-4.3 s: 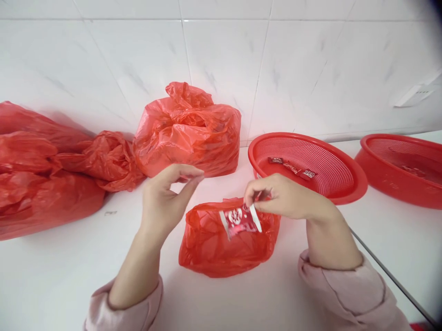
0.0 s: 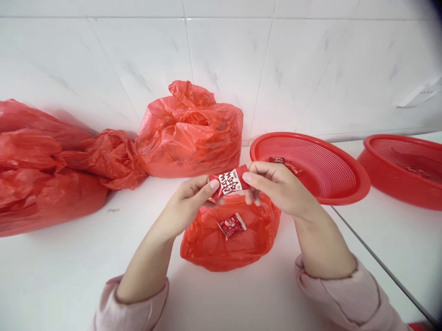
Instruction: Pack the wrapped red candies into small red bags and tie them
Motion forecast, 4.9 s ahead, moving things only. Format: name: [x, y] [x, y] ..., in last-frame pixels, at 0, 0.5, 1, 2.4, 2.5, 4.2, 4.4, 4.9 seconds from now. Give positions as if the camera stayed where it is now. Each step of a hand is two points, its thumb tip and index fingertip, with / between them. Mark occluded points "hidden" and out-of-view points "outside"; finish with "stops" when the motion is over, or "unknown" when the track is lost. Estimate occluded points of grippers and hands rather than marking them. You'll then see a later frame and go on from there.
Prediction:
red candy packet with white lettered label: [229, 182] [235, 191] [235, 192] [234, 206] [234, 206] [234, 200] [240, 198] [234, 214]
left hand: [222, 182]/[227, 193] [222, 186]/[219, 209] [224, 186]/[221, 206] [210, 182]/[217, 179] [202, 176]/[212, 163] unknown
right hand: [241, 174]/[250, 190] [241, 174]/[253, 197] [241, 175]/[258, 196] [260, 174]/[251, 178] [288, 152]/[275, 149] [232, 205]/[234, 197] [234, 202]/[236, 199] [240, 199]/[243, 212]

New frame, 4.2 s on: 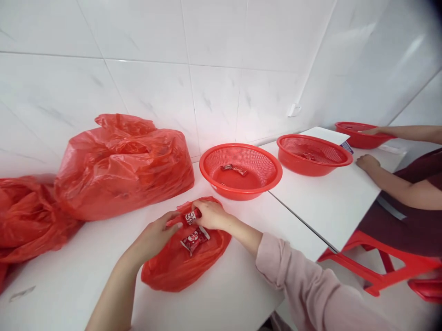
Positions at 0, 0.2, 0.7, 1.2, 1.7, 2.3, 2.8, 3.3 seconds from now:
red candy packet with white lettered label: [191, 216] [192, 212] [185, 229] [185, 232] [184, 235] [189, 235] [187, 237] [202, 266]
right hand: [192, 222]/[193, 213] [191, 218]/[194, 214] [191, 212]/[198, 224] [193, 211]/[200, 225] [196, 214]/[195, 229] [192, 214]/[203, 228] [189, 218]/[199, 233] [216, 244]/[211, 240]

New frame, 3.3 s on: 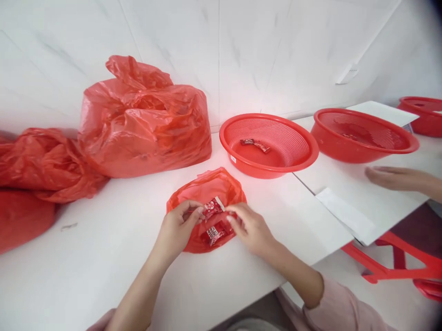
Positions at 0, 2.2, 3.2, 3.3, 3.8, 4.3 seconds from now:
red candy packet with white lettered label: [216, 234] [209, 218] [214, 220] [212, 223] [205, 210] [194, 204]
white tissue: [345, 213] [226, 222] [222, 203] [205, 206] [234, 196] [215, 202]
left hand: [205, 207]/[206, 213] [212, 218]/[220, 217] [212, 222]/[219, 217] [211, 219]/[218, 217] [200, 210]/[205, 211] [193, 204]/[194, 199]
right hand: [232, 216]/[226, 211] [221, 196]/[212, 196] [232, 200]/[228, 197] [221, 209]/[214, 218] [244, 185]/[236, 191] [221, 205]/[220, 199]

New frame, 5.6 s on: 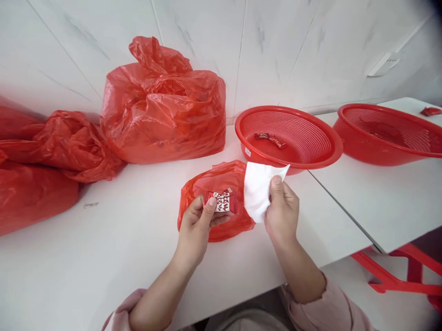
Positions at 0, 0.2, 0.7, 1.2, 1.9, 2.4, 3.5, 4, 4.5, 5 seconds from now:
red candy packet with white lettered label: [222, 202] [219, 201] [222, 203] [228, 207] [224, 206] [214, 211] [204, 195] stops
red jujube packet with black character: [278, 142] [278, 142] [278, 142] [278, 142] [278, 142] [278, 142] [278, 142] [278, 142] [282, 145] [230, 177]
white tissue: [261, 188] [230, 191] [249, 190] [240, 203] [382, 171] [353, 183] [358, 190] stops
left hand: [216, 199]/[222, 201] [215, 197]/[221, 199] [215, 197]/[220, 203] [230, 205]/[231, 214] [223, 203]/[218, 205] [218, 193]/[218, 194] [212, 211]/[216, 200] [173, 201]/[146, 181] [183, 202]/[164, 186] [204, 202]/[206, 197]
right hand: [274, 180]/[262, 197] [231, 202]/[226, 193] [256, 188]/[246, 192] [245, 194]/[247, 200] [391, 173]/[389, 168] [336, 181]/[342, 177] [302, 130]/[292, 128] [273, 143]/[274, 139] [273, 144]/[274, 141] [236, 180]/[229, 168]

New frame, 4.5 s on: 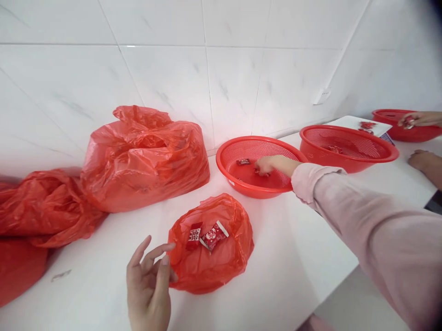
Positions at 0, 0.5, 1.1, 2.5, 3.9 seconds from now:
red jujube packet with black character: [261, 170] [211, 222] [196, 243] [211, 253] [204, 238]
left hand: [169, 255]/[149, 238] [190, 252]/[194, 242] [184, 254]/[186, 263] [211, 270]/[203, 256] [178, 258]/[178, 257]
right hand: [253, 170]/[254, 167] [219, 222]/[211, 209] [207, 243]/[224, 258] [210, 232]/[218, 252] [219, 228]/[218, 228]

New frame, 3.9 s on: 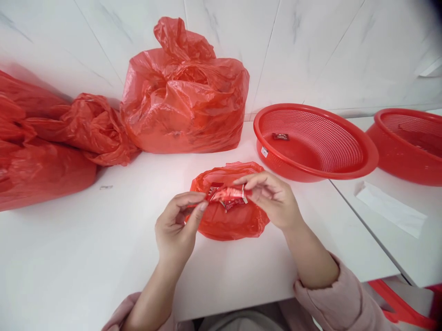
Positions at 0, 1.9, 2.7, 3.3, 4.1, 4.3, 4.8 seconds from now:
red jujube packet with black character: [227, 195] [249, 187] stops
dark red candy packet with heart label: [280, 136] hidden [228, 200] [225, 218] [229, 211] hidden hidden
white tissue: [392, 209] [392, 209] [392, 209] [392, 209] [334, 199] [233, 214] [236, 226]
left hand: [201, 203]/[202, 202] [190, 194]/[180, 182] [226, 214]/[226, 224] [212, 197]/[229, 191] [223, 193]/[238, 190] [233, 198]/[244, 189] [241, 206]/[249, 195]

